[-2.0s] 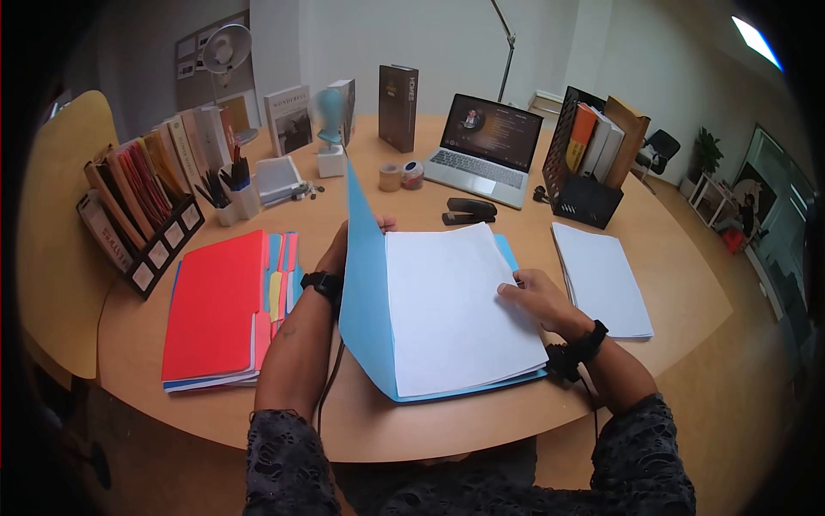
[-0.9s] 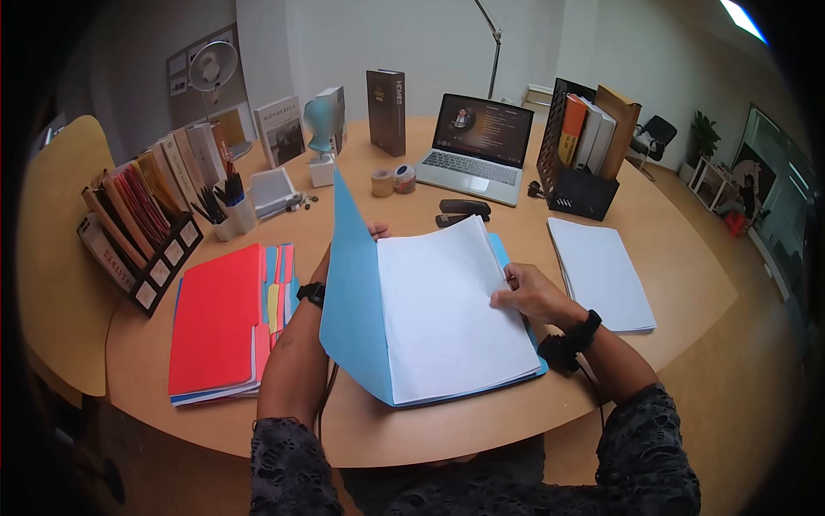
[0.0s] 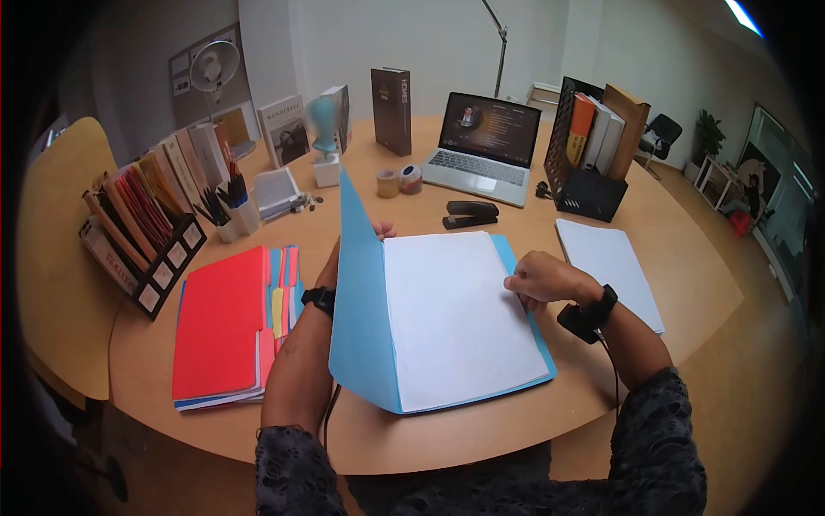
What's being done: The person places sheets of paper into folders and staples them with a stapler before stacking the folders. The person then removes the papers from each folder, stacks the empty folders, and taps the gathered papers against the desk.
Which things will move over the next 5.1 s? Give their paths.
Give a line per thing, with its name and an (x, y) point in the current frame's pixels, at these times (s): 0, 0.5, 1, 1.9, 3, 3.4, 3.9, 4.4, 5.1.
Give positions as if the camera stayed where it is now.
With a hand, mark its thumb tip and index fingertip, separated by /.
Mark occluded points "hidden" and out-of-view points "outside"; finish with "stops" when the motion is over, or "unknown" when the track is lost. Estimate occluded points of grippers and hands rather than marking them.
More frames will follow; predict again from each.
blue folder: (370, 313) (381, 305) (391, 292) (399, 292) (455, 321) (459, 312) (391, 259) (211, 319) (214, 327)
black stapler: (470, 214) (469, 213) (451, 209) (435, 235) (462, 209) stops
left hand: (380, 227)/(389, 232) (379, 225)/(392, 226) (379, 222)/(395, 228) (379, 229)/(391, 232) (391, 242)/(393, 236) (391, 228)/(394, 222) (318, 247)/(329, 231) (167, 316)/(173, 310) (403, 346)/(407, 287)
right hand: (509, 280)/(524, 294) (490, 205)/(485, 199) (467, 210)/(457, 201) (443, 236)/(427, 226) (496, 199)/(496, 188) (514, 258)/(507, 259) (534, 243)/(527, 254) (528, 250)/(522, 261) (524, 250)/(517, 261)

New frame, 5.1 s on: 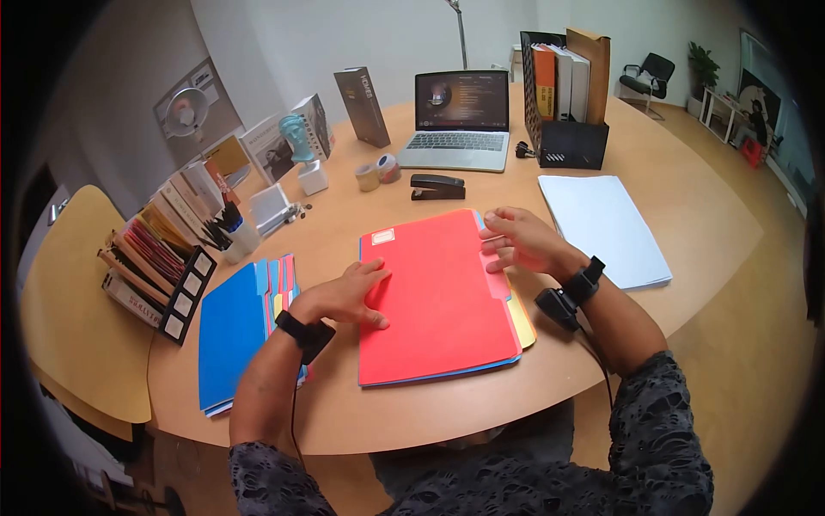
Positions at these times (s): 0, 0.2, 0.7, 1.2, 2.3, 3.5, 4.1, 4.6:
red folder: (436, 299) (440, 299) (405, 298) (360, 300) (365, 299) (364, 302) (359, 303) (334, 303)
white paper sheets: hidden hidden (611, 225) (611, 225) (589, 208) (582, 209) (569, 178) (417, 281)
left hand: (385, 328)/(386, 272) (391, 329)/(383, 275) (360, 220)/(357, 203) (337, 243)/(344, 241) (323, 249)/(331, 247) (323, 256)/(334, 255) (326, 242)/(337, 242) (321, 225)/(333, 224)
right hand: (485, 215)/(484, 227) (480, 217)/(481, 227) (409, 181)/(400, 193) (520, 213)/(536, 199) (564, 219)/(577, 227) (574, 225)/(557, 196) (575, 147)/(573, 111) (483, 246)/(477, 238)

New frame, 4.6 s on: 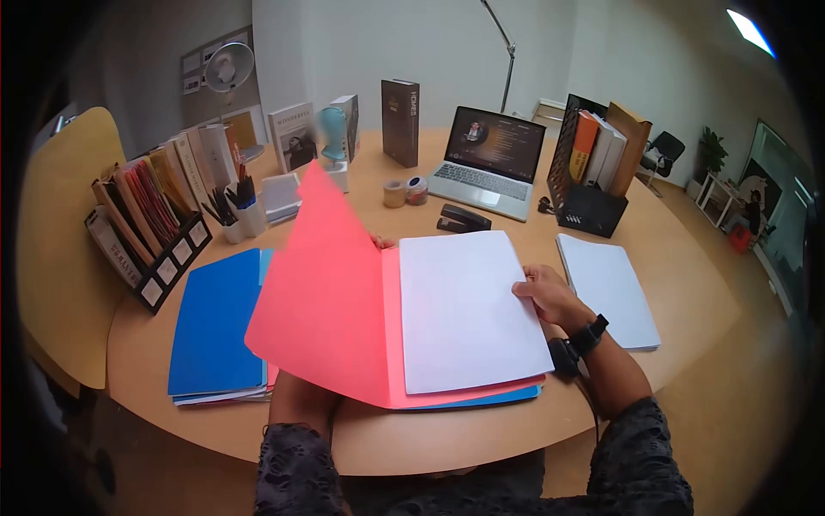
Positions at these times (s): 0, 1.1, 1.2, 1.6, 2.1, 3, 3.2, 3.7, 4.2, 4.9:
black stapler: (464, 219) (464, 219) (464, 219) (464, 219) (464, 219) (437, 221) (430, 230) (430, 243) (454, 234) (486, 222)
red folder: (361, 316) (361, 317) (363, 319) (375, 319) (378, 319) (400, 312) (387, 306) (407, 306) (411, 311) (454, 301)
white paper sheets: (469, 312) (461, 322) (461, 323) (458, 321) (459, 326) (478, 318) (469, 325) (483, 338) (489, 343) (504, 382)
left hand: (349, 230)/(362, 232) (376, 240)/(389, 242) (376, 236)/(389, 239) (378, 236)/(390, 239) (382, 238)/(392, 242) (382, 235)/(390, 236) (378, 237)/(387, 237) (374, 238)/(382, 237) (375, 243)/(384, 240) (384, 241)/(389, 232)
right hand: (512, 289)/(505, 281) (502, 290)/(504, 293) (504, 291)/(505, 294) (506, 288)/(508, 293) (508, 293)/(514, 299) (446, 220)/(438, 215) (440, 232)/(432, 227) (437, 247)/(425, 244) (437, 250)/(431, 251) (517, 227)/(513, 221)

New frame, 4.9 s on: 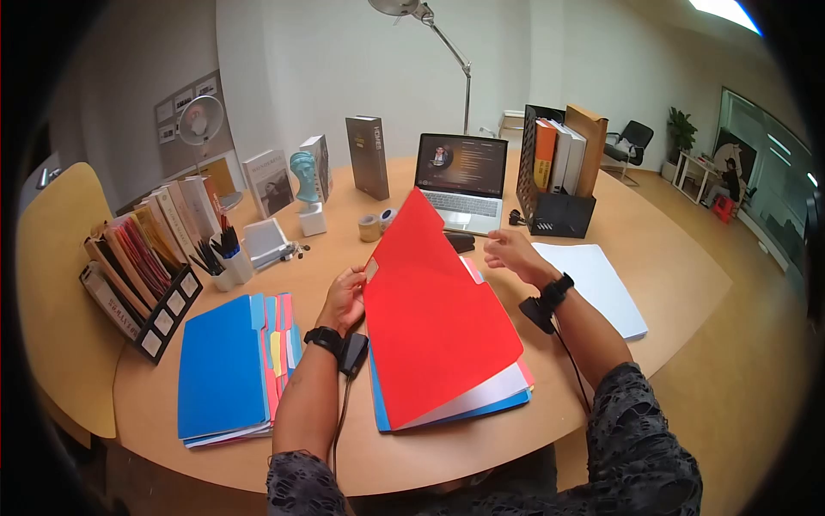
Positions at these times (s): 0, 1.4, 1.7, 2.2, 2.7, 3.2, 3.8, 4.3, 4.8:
red folder: (436, 322) (263, 362) (233, 367) stops
blue folder: (380, 406) (380, 406) (380, 406) (380, 406) (434, 336) (366, 350) stops
left hand: (362, 275)/(367, 266) (167, 351)/(174, 342) (171, 357)/(171, 352) (412, 318)/(407, 286) (391, 289)/(387, 265) (352, 272)/(362, 263) (346, 272)/(354, 278) (358, 275)/(365, 280) (372, 275)/(380, 280)
right hand: (486, 245)/(483, 239) (508, 262)/(500, 274) (508, 264)/(500, 276) (504, 267)/(495, 278) (504, 240)/(486, 251) (410, 321)/(402, 300) (548, 305)/(561, 281) (564, 298)/(564, 282) (570, 291)/(571, 282)

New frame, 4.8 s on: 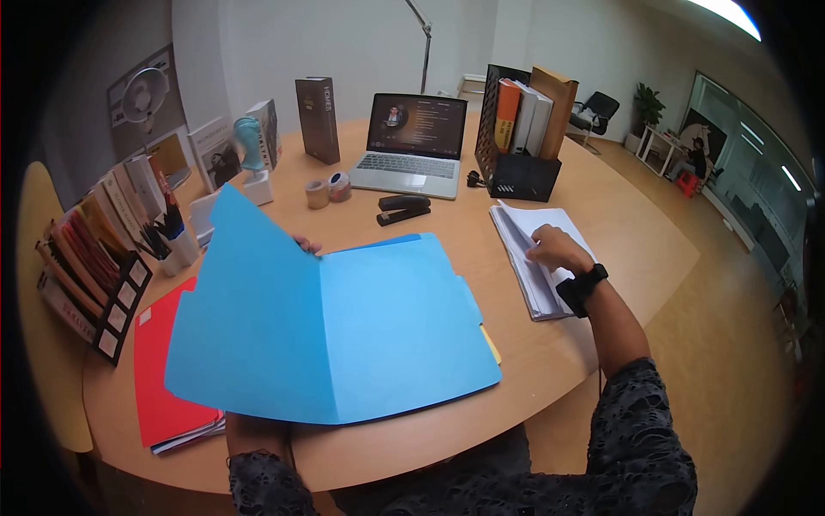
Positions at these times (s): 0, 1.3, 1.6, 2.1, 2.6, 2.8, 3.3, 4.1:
black stapler: (404, 209) (404, 209) (404, 209) (404, 209) (400, 208) (392, 210) (360, 225) (354, 240)
blue folder: (324, 332) (301, 334) (303, 333) (306, 334) (305, 334) (302, 336) (306, 334) (328, 325)
white paper sheets: (548, 245) (406, 312) (404, 319) (409, 323) (411, 322) (412, 323) (418, 320) (411, 323)
left hand: (318, 245)/(327, 250) (295, 243)/(303, 246) (302, 235)/(309, 239) (303, 239)/(306, 240) (336, 129)/(339, 132) (323, 156)/(326, 159) (280, 290)/(285, 291) (303, 237)/(317, 243)
right hand: (536, 257)/(536, 247) (446, 284)/(448, 280) (444, 284)/(448, 288) (458, 282)/(471, 296) (415, 203)/(411, 190) (395, 206)/(390, 194) (371, 225)/(358, 215) (369, 245)/(348, 237)

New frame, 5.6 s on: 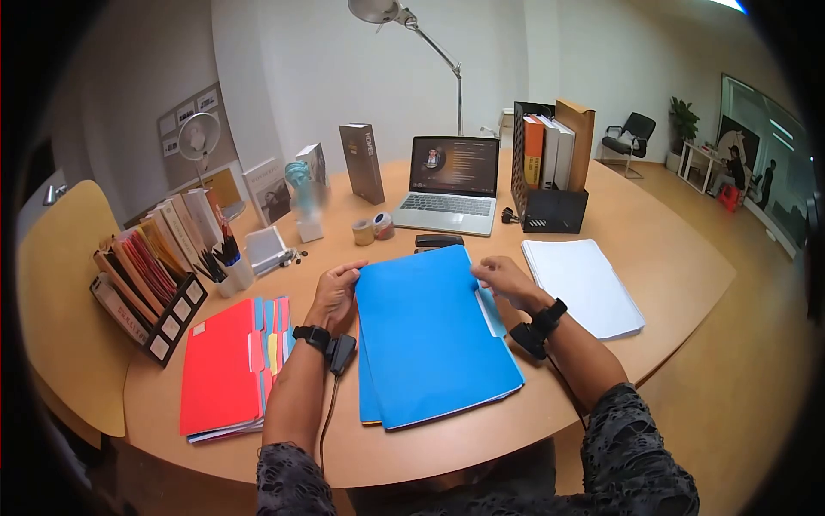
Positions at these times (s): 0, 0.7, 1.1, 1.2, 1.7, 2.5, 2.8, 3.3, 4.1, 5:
blue folder: (436, 335) (275, 312) (218, 371) stops
blue folder: (367, 393) (367, 393) (367, 393) (367, 393) (367, 393) (434, 346) (371, 350) (365, 357) stops
white paper sheets: hidden hidden hidden hidden (575, 284) (575, 284) (575, 284) (575, 284) (563, 280) (548, 236)
left hand: (359, 270)/(367, 262) (218, 309)/(227, 297) (169, 374)/(174, 374) (175, 367)/(176, 368) (379, 285)/(381, 276) (376, 291)/(385, 274) (359, 275)/(362, 259) (342, 276)/(356, 271) (337, 287)/(353, 284) (331, 278)/(342, 278)
right hand: (473, 270)/(475, 277) (487, 258)/(483, 267) (495, 258)/(494, 266) (514, 252)/(514, 262) (509, 265)/(503, 271) (482, 264)/(474, 272) (388, 302)/(374, 299) (547, 282)/(558, 272) (562, 290)/(553, 268) (561, 227)/(560, 186)

